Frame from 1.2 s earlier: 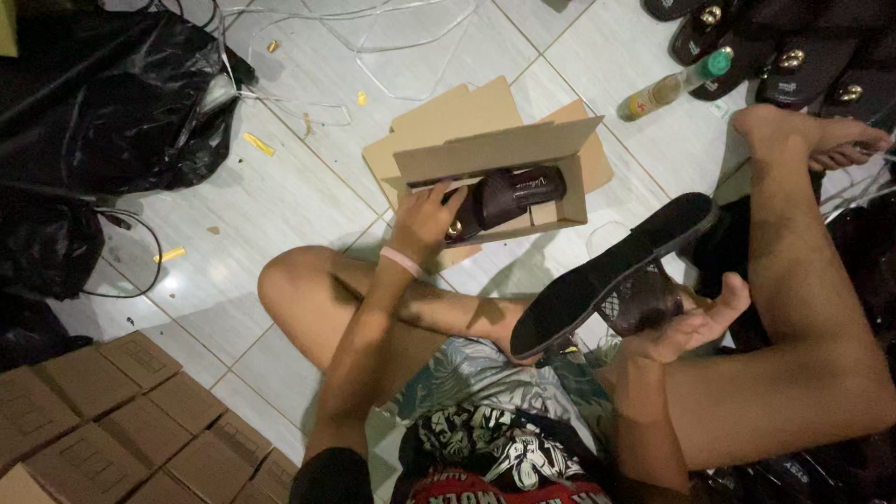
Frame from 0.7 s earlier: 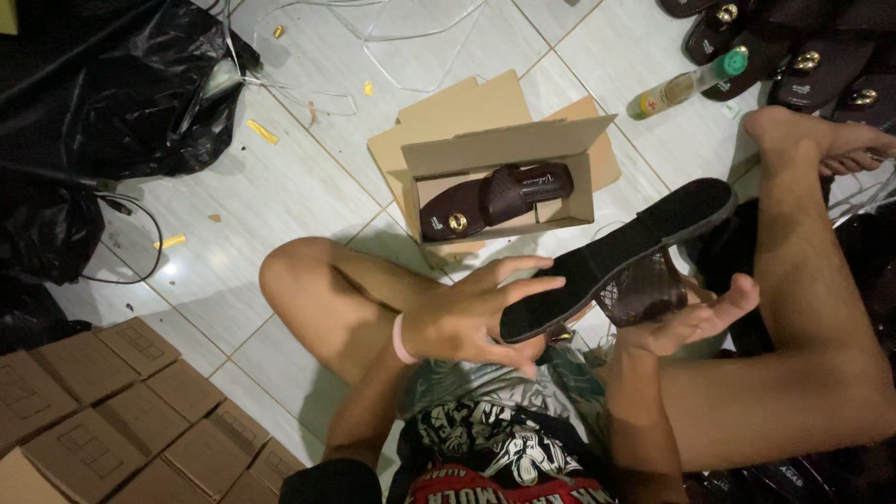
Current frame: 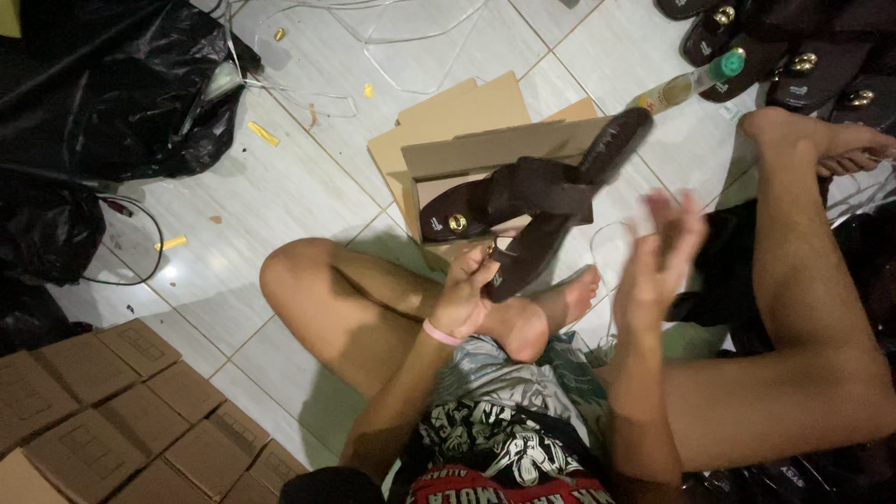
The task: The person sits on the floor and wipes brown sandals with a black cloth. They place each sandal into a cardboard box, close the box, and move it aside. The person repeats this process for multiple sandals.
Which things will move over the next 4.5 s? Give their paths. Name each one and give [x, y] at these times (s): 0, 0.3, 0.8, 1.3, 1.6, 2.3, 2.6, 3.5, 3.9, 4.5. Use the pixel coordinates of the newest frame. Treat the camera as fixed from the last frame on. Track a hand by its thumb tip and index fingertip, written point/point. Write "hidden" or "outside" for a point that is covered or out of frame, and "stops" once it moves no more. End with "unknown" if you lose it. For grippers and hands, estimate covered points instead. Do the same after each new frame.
brown sandal with gold ornament: [567, 204] [574, 216] [645, 200] [554, 227] [521, 197] [504, 200] [498, 197] [502, 189] stops
left hand: [498, 261]/[510, 234] [505, 272]/[519, 246] [469, 237]/[469, 212] [448, 203]/[453, 190] [427, 224]/[432, 174] [437, 221]/[442, 203] [456, 231]/[458, 213] [433, 212]/[452, 186] [420, 224]/[411, 186] [423, 208]/[419, 170]
right hand: [644, 232]/[687, 196] [564, 272]/[605, 203] [614, 257]/[667, 188] [566, 279]/[576, 205] [535, 234]/[514, 194] [559, 206]/[569, 163] [540, 199]/[563, 151] [544, 205]/[567, 149] [587, 203]/[593, 159] [570, 213]/[580, 152]

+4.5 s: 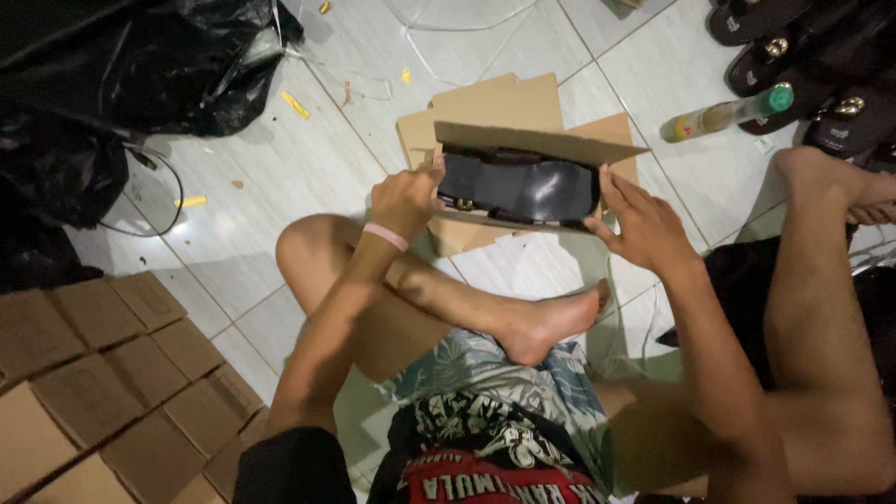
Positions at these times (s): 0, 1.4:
left hand: [440, 200]/[442, 162] [463, 206]/[430, 153]
right hand: [586, 225]/[605, 165] [510, 208]/[489, 170]

